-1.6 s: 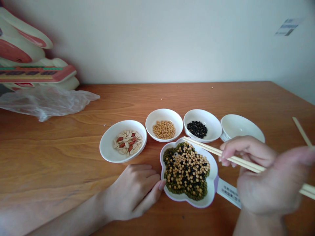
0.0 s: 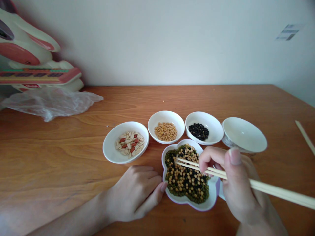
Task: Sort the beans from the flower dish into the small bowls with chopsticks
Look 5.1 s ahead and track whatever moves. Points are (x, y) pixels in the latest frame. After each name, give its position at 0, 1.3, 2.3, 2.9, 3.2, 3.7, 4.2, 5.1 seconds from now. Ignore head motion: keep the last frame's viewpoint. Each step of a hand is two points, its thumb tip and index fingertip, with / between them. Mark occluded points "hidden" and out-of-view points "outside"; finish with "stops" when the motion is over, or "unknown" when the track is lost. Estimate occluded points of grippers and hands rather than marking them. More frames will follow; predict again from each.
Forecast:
pair of wooden chopsticks: (245, 182) hidden (250, 178) (248, 177) stops

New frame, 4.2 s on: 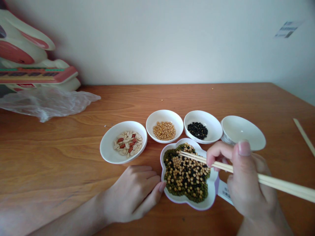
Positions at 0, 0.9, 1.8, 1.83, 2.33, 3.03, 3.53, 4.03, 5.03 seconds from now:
right hand: (241, 143)/(212, 172) (238, 144)/(210, 172) (242, 145)/(212, 173) (242, 144)/(212, 173) (241, 144)/(212, 174) (298, 166)/(213, 162) (265, 154)/(220, 179) (236, 149)/(211, 178) (243, 149)/(212, 176)

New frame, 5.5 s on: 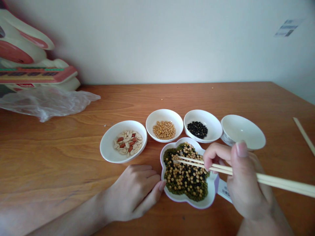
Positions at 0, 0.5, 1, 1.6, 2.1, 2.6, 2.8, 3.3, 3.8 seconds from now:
right hand: (235, 146)/(210, 176) (277, 158)/(219, 177) unknown

